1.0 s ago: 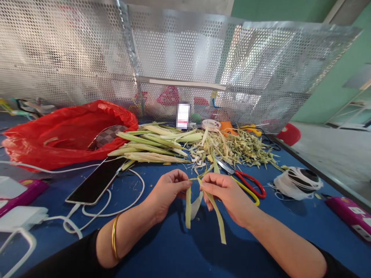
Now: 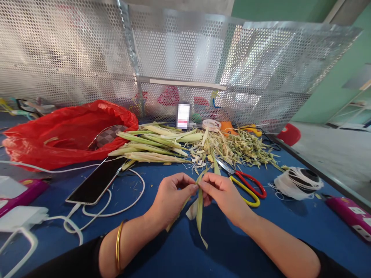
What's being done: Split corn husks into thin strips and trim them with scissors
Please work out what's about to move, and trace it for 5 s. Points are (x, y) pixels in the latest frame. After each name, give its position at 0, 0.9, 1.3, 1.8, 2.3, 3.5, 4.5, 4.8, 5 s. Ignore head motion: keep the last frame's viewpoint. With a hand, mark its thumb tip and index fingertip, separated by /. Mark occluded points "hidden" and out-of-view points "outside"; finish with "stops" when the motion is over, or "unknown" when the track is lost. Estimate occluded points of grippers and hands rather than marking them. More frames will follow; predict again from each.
split green corn husk strips: (199, 205) (197, 213) (195, 213) (190, 218) (191, 221) (196, 176) (180, 174) (182, 175) (188, 179)
yellow-green corn husk strip: (217, 167) (217, 167) (217, 167) (217, 167) (217, 167) (217, 167) (217, 174) (219, 163) (201, 168)
left hand: (199, 187)/(196, 189) (204, 186)/(195, 189) (204, 189)/(195, 190) (201, 186)/(193, 189) (198, 182)/(190, 185) (189, 153)/(183, 157) (185, 169)/(188, 170) (188, 169)/(194, 172) (194, 174)/(203, 176)
right hand: (197, 181)/(203, 192) (195, 186)/(203, 194) (199, 184)/(205, 194) (214, 176)/(218, 184) (247, 157)/(250, 166) (200, 183)/(201, 198) (220, 182)/(225, 187) (225, 169)/(224, 174) (210, 176)/(213, 182)

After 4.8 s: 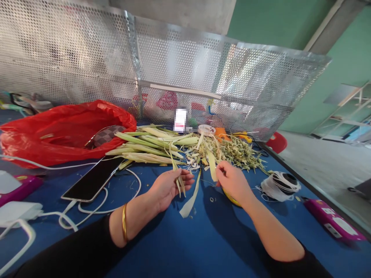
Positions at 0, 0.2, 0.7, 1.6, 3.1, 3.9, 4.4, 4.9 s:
split green corn husk strips: (177, 176) (183, 179) (186, 179) (183, 180) (202, 177) (182, 184) (182, 186) (183, 188)
yellow-green corn husk strip: (212, 166) (195, 170) (190, 173) (187, 182) hidden hidden hidden hidden
pale corn husk strip: (190, 202) (190, 202) (190, 202) (190, 202) (190, 202) (198, 179) (187, 175) (189, 170)
left hand: (183, 170)/(189, 173) (189, 175)/(196, 177) (190, 172)/(199, 173) (186, 171)/(189, 174) (202, 182)/(201, 193) (189, 179)/(193, 183) unknown
right hand: (217, 171)/(216, 176) (203, 177)/(205, 182) (195, 183)/(198, 189) (191, 185)/(190, 195) (210, 168)/(208, 174) (198, 190)/(194, 191) (190, 200)/(185, 204) (188, 206)/(181, 210)

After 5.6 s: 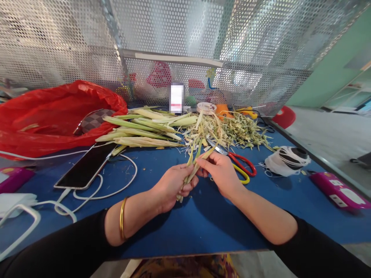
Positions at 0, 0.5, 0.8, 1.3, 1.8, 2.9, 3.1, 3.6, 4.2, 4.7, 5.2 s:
split green corn husk strips: (192, 169) (198, 155) (204, 159) (208, 160) (199, 181) (196, 186) (196, 185) (196, 181) (175, 171) (174, 177) (175, 179)
left hand: (196, 165)/(201, 175) (200, 164)/(199, 178) (203, 164)/(199, 183) (205, 166)/(199, 184) (213, 159)/(212, 163) (217, 158)/(216, 164) (217, 161)/(217, 165) (218, 153)/(216, 162) (191, 135)/(196, 135) (195, 139)/(199, 140) (196, 143)/(201, 145)
right hand: (196, 159)/(198, 164) (194, 160)/(193, 164) (203, 154)/(200, 156) (206, 153)/(206, 156) (210, 150)/(212, 158) (220, 143)/(222, 158) (214, 147)/(213, 153) (216, 144)/(212, 151) (247, 159)/(250, 165) (251, 170)/(246, 168) (243, 164)/(244, 166)

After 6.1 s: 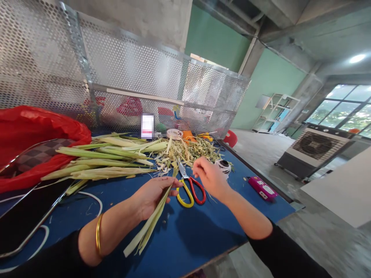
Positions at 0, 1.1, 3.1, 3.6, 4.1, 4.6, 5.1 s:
split green corn husk strips: (155, 215) (149, 215) (125, 218) (125, 218) (124, 215) (124, 215) (122, 217)
scissors with red and yellow handles: (188, 185) (188, 185) (206, 210) (198, 197) (197, 207) (192, 205) (192, 205)
length of white thread: (188, 178) (179, 209) (162, 183) (158, 180) (153, 190) (150, 192) (143, 204)
left hand: (177, 180)/(178, 183) (176, 183)/(176, 187) (153, 180)/(149, 180) (154, 181)/(151, 184) (153, 182)/(147, 185) (152, 178)/(152, 183) (153, 179)/(150, 186)
right hand: (197, 168)/(195, 172) (196, 216)/(193, 211) (213, 199)/(200, 208) (193, 191)/(196, 198) (200, 210)/(206, 205) (213, 164)/(217, 156) (168, 176)/(166, 172)

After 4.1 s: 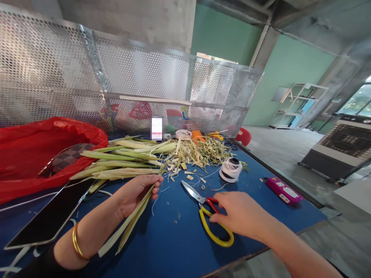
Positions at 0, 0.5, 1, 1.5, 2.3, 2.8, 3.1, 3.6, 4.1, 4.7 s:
split green corn husk strips: (137, 212) (137, 213) (135, 215) (146, 217) (143, 219) (178, 191) (132, 226) (129, 238) (127, 205) (129, 238)
length of white thread: (163, 190) (161, 192) (154, 203) (174, 178) (176, 179) (178, 186) (170, 187) (168, 188) (179, 198) (171, 185)
left hand: (162, 181)/(157, 185) (162, 178)/(162, 183) (162, 178)/(160, 186) (168, 181)/(168, 186) (174, 189)/(172, 193) (173, 194)/(175, 200) (166, 179)/(164, 189) (167, 182)/(168, 187) (170, 204)/(177, 211) (167, 183)/(170, 187)
right hand: (211, 211)/(217, 206) (224, 163)/(228, 155) (177, 176)/(175, 172) (177, 175)/(181, 180) (183, 178)/(181, 183) (179, 178)/(184, 183) (174, 192)/(177, 199) (172, 204)/(175, 213) (179, 183)/(184, 194) (176, 182)/(177, 192)

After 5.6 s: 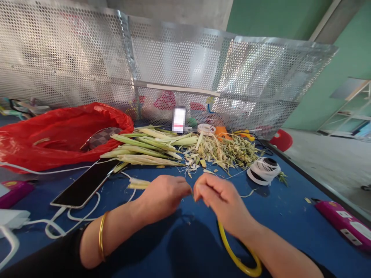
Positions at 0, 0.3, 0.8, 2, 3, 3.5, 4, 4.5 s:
split green corn husk strips: (141, 185) (197, 194) (135, 197) (150, 219) (154, 238) (169, 227) (182, 248) (177, 242)
length of white thread: (192, 194) (199, 190) (186, 194) (195, 194) (187, 186) hidden hidden hidden
left hand: (183, 191)/(189, 199) (191, 191)/(196, 197) (182, 186)/(185, 190) (190, 194)/(192, 202) (182, 191)/(185, 200) (185, 197)/(194, 194) (176, 199)/(181, 202) (173, 194)/(173, 199)
right hand: (199, 188)/(200, 201) (204, 172)/(210, 180) (190, 199)/(192, 211) (198, 177)/(203, 186) (192, 187)/(191, 197) (194, 184)/(193, 194) (189, 193)/(191, 204) (188, 202)/(188, 212)

